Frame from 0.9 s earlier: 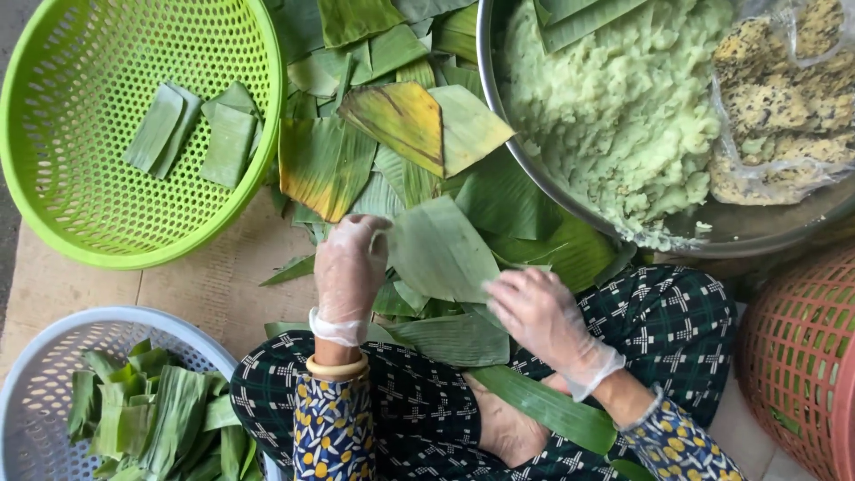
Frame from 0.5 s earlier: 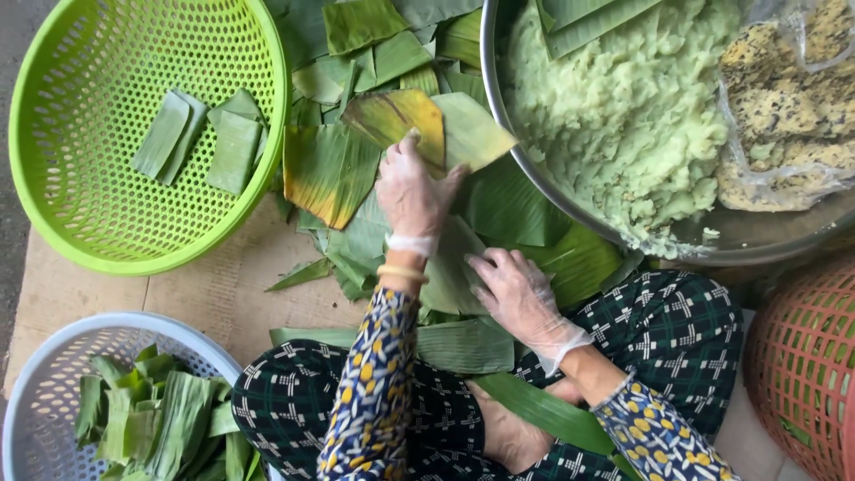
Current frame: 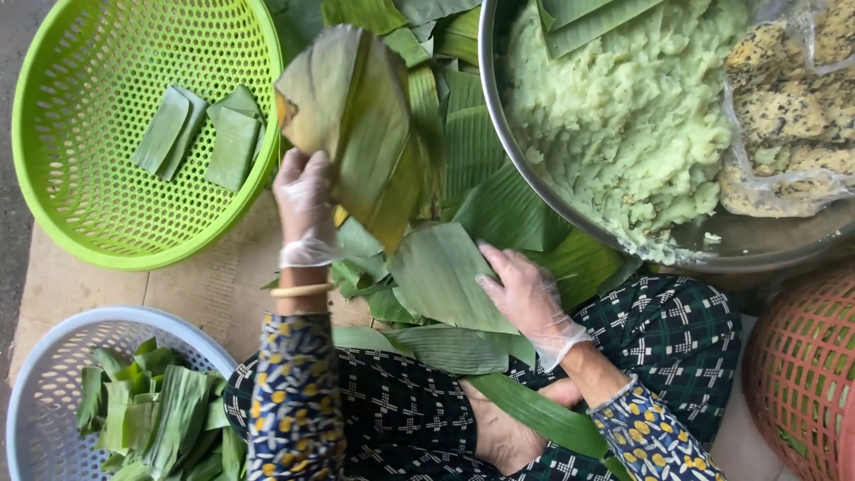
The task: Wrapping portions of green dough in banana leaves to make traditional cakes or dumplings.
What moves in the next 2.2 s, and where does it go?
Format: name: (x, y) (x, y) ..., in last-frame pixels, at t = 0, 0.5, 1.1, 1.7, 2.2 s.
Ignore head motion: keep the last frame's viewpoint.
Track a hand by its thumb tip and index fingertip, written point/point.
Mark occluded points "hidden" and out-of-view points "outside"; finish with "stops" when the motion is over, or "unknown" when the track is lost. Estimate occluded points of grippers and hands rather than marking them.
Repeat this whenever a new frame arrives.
pale green banana leaf piece: (448, 275) (448, 115) (460, 72) stops
bunch of yellowed banana leaf pieces: (350, 127) (321, 152) (391, 64) stops
large dark green banana leaf: (561, 254) (561, 254) (545, 250) (460, 247) (473, 246)
left hand: (323, 157)/(315, 150) (282, 174)/(272, 175) (499, 239)/(482, 218) (366, 213)/(367, 204) (393, 231)/(391, 218)
right hand: (483, 283)/(480, 243) (475, 174)/(495, 131) (504, 325)/(497, 287) (517, 287)/(511, 246) (540, 283)/(529, 257)

